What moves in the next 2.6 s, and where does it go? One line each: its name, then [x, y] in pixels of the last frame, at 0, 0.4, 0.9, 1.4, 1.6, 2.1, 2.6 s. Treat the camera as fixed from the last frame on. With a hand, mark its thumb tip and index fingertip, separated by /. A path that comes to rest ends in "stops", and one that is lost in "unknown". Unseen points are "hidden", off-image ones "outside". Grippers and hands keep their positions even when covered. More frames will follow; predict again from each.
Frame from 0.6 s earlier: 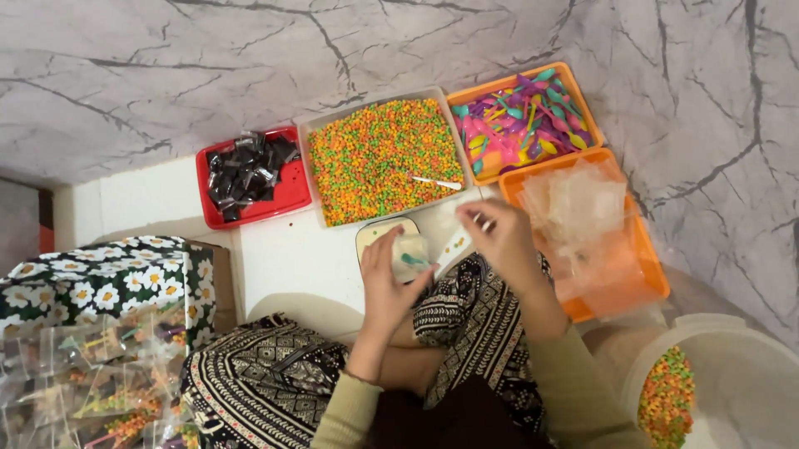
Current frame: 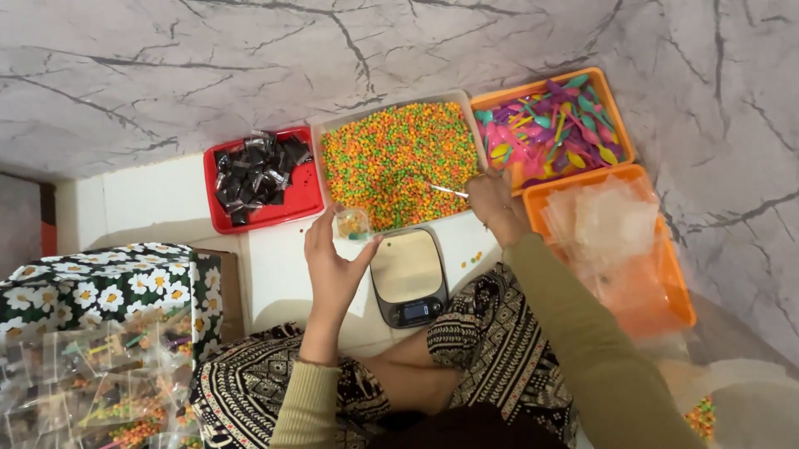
small clear plastic bag with teal spoon inside: [352, 224] [355, 214] [353, 189] [368, 170] [366, 169] [348, 180] [362, 180]
metal spoon: [444, 190] [433, 174] [433, 159] [399, 132] [387, 137] [424, 164] [420, 145]
left hand: [382, 242]/[340, 205] [385, 231]/[343, 194] [374, 204]/[343, 173] [385, 176]/[354, 149] [386, 179]/[352, 150] [363, 193]/[334, 159] [374, 193]/[345, 158]
right hand: [464, 173]/[475, 186] [448, 163]/[446, 180] [466, 141]/[459, 151] [424, 102]/[421, 114] [398, 139]/[392, 132] [443, 149]/[438, 157] [462, 117]/[452, 130]

